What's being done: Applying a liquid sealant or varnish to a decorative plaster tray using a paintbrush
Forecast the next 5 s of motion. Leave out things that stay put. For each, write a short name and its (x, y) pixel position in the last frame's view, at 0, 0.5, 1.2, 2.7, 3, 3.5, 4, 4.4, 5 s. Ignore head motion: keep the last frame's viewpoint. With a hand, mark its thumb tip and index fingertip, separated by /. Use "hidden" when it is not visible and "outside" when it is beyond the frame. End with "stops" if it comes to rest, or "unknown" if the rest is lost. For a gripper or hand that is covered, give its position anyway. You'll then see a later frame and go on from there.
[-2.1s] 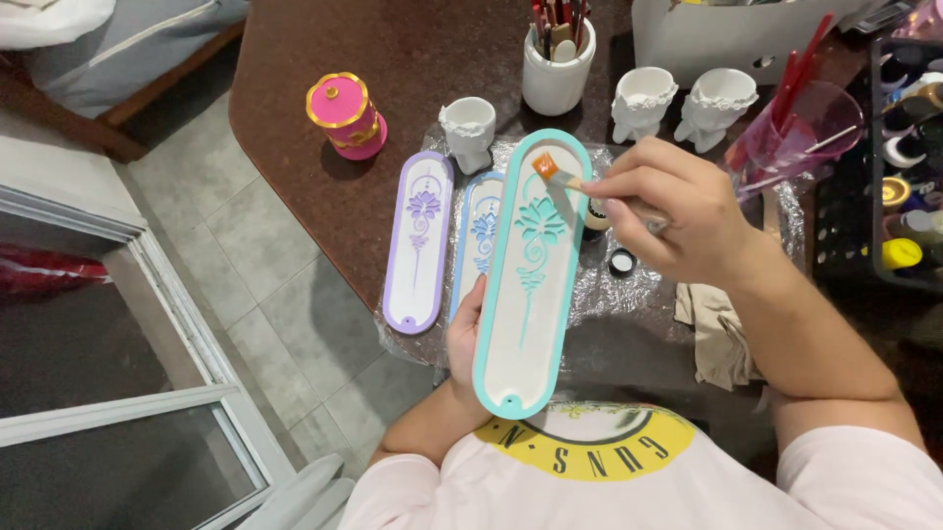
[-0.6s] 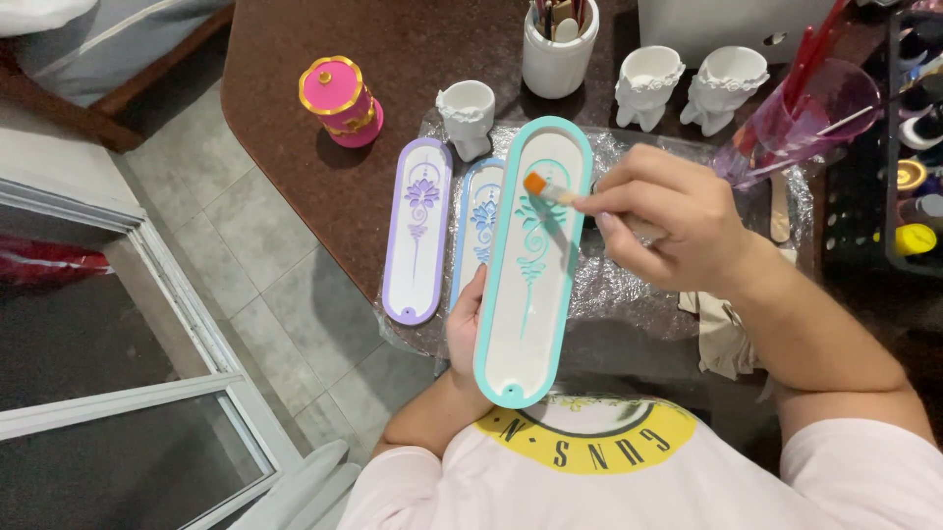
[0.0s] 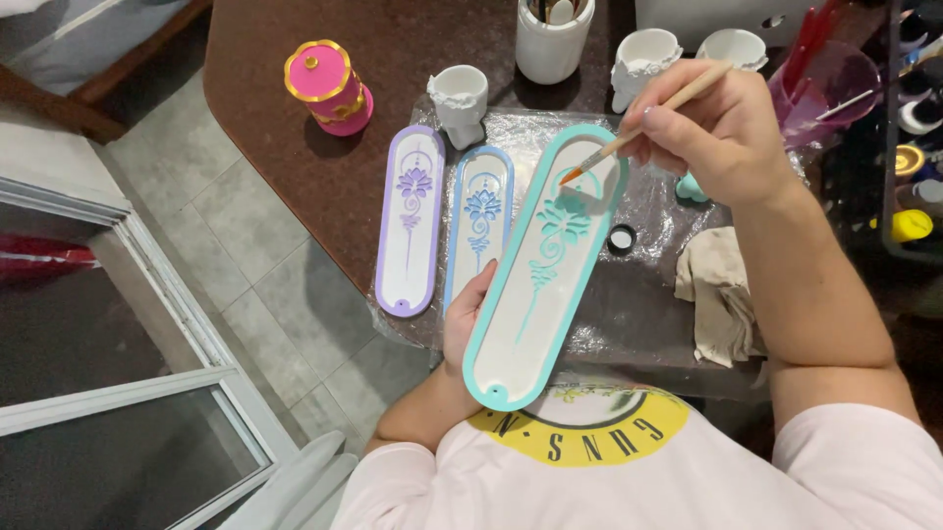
turquoise-rimmed oval plaster tray: (547, 266) (544, 268) (526, 253) (526, 251) (524, 250) (526, 248) (523, 250) stops
flat wooden-handled paintbrush: (639, 127) (626, 134) (595, 185) (602, 180) (592, 177) (587, 198) (568, 204) (633, 168) (670, 111)
left hand: (496, 266)/(542, 255) (494, 270)/(540, 260) (482, 263)/(521, 242) (478, 270)/(517, 244) (477, 269)/(517, 241) (477, 268)/(515, 242) (476, 267)/(516, 239) (470, 260)/(510, 239) (468, 262)/(510, 243)
right hand: (643, 110)/(627, 123) (618, 124)/(610, 131) (585, 169)/(587, 177) (590, 175)/(577, 176) (575, 169)/(572, 170) (573, 189)/(567, 193) (555, 200)/(546, 204) (628, 155)/(610, 161) (674, 95)/(670, 91)

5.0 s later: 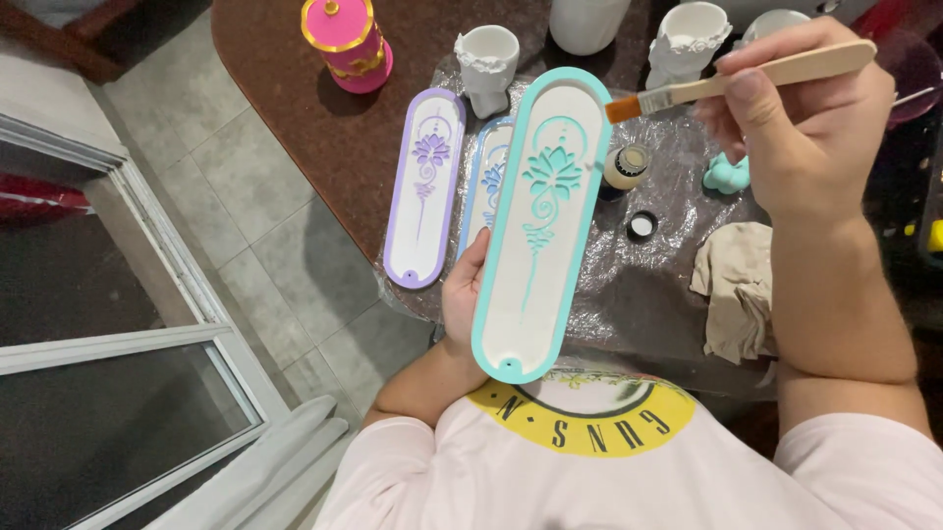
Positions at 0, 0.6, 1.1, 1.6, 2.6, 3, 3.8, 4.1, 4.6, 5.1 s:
flat wooden-handled paintbrush: (732, 84) (620, 167) (583, 240) (579, 227) (639, 127) (728, 115) (672, 141) (689, 132) (718, 123) (610, 195)
right hand: (741, 66)/(734, 62) (611, 159)/(602, 157) (574, 242)/(570, 243) (569, 224)/(561, 218) (633, 114)/(629, 112) (715, 88)/(718, 107) (657, 134)/(668, 137) (678, 118)/(683, 126) (714, 105)/(708, 102) (604, 192)/(597, 188)

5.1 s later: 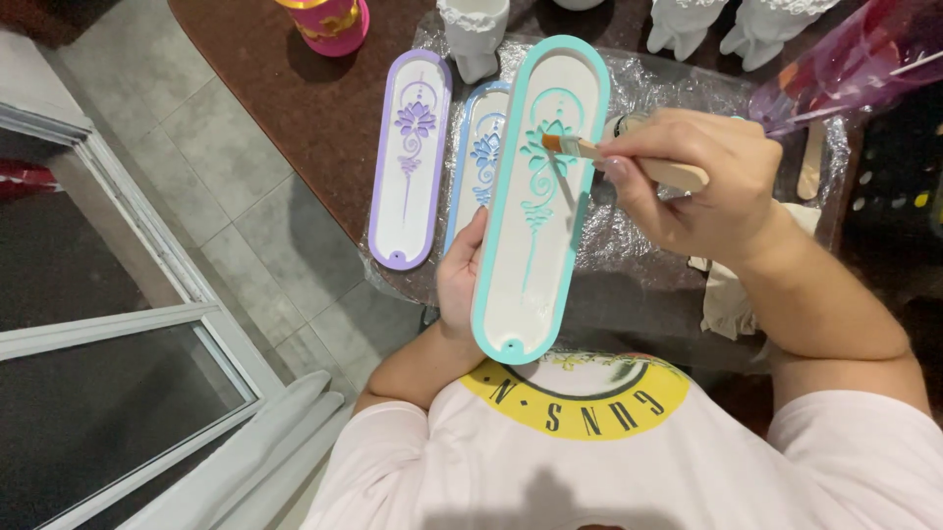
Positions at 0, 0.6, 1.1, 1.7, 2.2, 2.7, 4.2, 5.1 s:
flat wooden-handled paintbrush: (619, 159) (619, 160) (634, 155) (644, 149) (611, 165) (602, 186) (610, 190) (637, 164)
right hand: (613, 155)/(604, 151) (610, 159)/(597, 156) (624, 157)/(613, 154) (633, 152)/(631, 138) (605, 172)/(615, 163) (596, 185)/(597, 183) (605, 190)/(602, 182) (631, 155)/(630, 162)

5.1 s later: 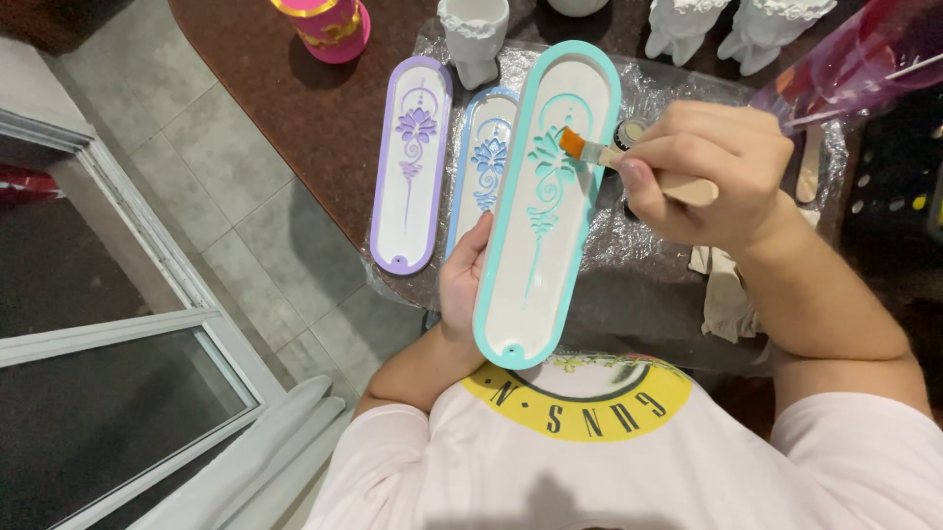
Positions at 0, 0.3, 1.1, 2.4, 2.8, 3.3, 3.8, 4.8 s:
flat wooden-handled paintbrush: (634, 165) (679, 94) (713, 92) (683, 100) (733, 66) (709, 58) (642, 140) (627, 159)
right hand: (627, 155)/(627, 163) (688, 51)/(665, 83) (690, 77)/(698, 86) (664, 95)/(671, 96) (718, 48)/(723, 60) (706, 23)/(708, 40) (634, 142)/(645, 129) (614, 179)/(629, 158)

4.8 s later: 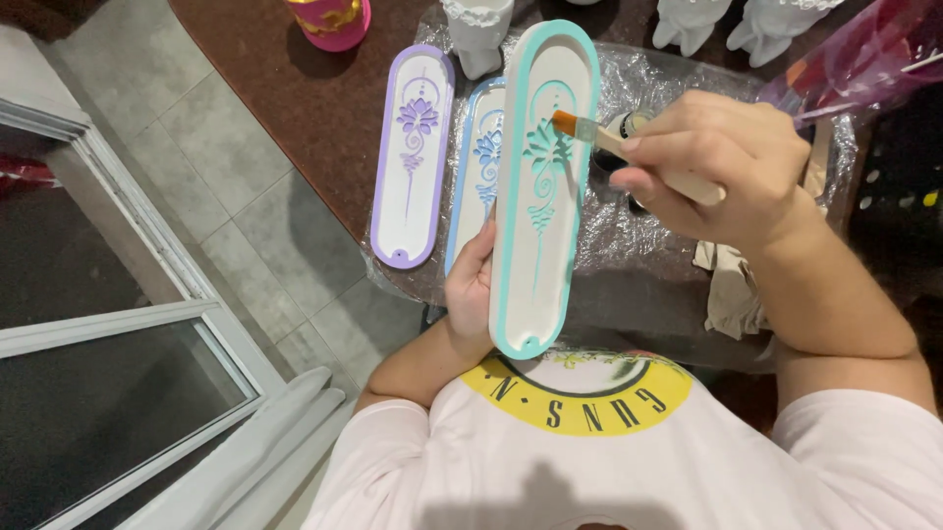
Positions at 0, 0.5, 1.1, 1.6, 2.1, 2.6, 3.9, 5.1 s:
flat wooden-handled paintbrush: (634, 155) (631, 162) (651, 178) (651, 175) (668, 145) (664, 157) (684, 142) (618, 198)
right hand: (620, 175)/(635, 153) (613, 187)/(625, 162) (638, 175)/(643, 178) (638, 169)/(647, 171) (660, 153)/(648, 148) (649, 169)/(651, 161) (674, 109)/(697, 138) (594, 209)/(608, 190)

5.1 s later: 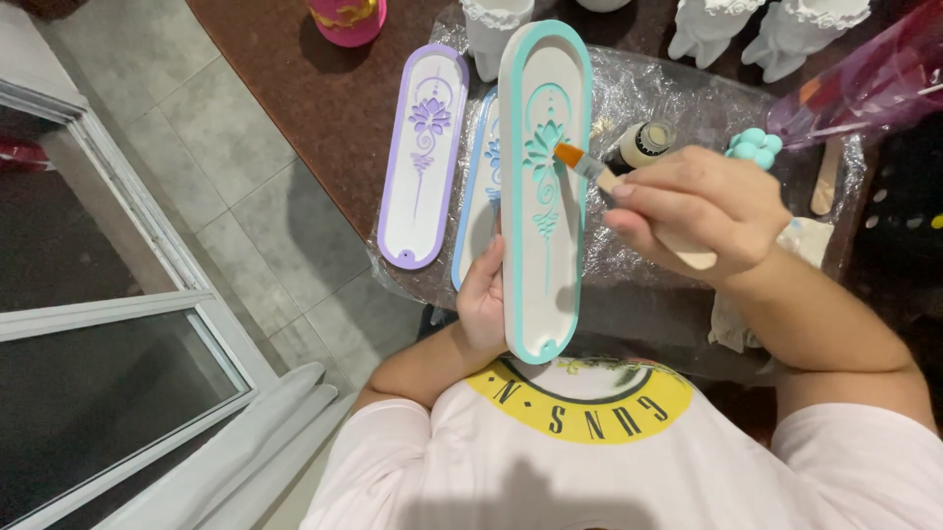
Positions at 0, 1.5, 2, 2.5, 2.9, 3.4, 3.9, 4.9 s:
flat wooden-handled paintbrush: (631, 202) (709, 136) (664, 169) (762, 89) (700, 139) (671, 164) (672, 160) (686, 139)
left hand: (495, 241)/(520, 202) (493, 234)/(532, 210) (492, 231)/(530, 206) (483, 218)/(539, 199) (479, 221)/(540, 196) stops
right hand: (607, 213)/(621, 194) (710, 113)/(695, 127) (650, 159)/(654, 161) (770, 65)/(762, 85) (683, 123)/(677, 119) (652, 153)/(647, 153) (658, 151)/(650, 149) (669, 135)/(668, 119)

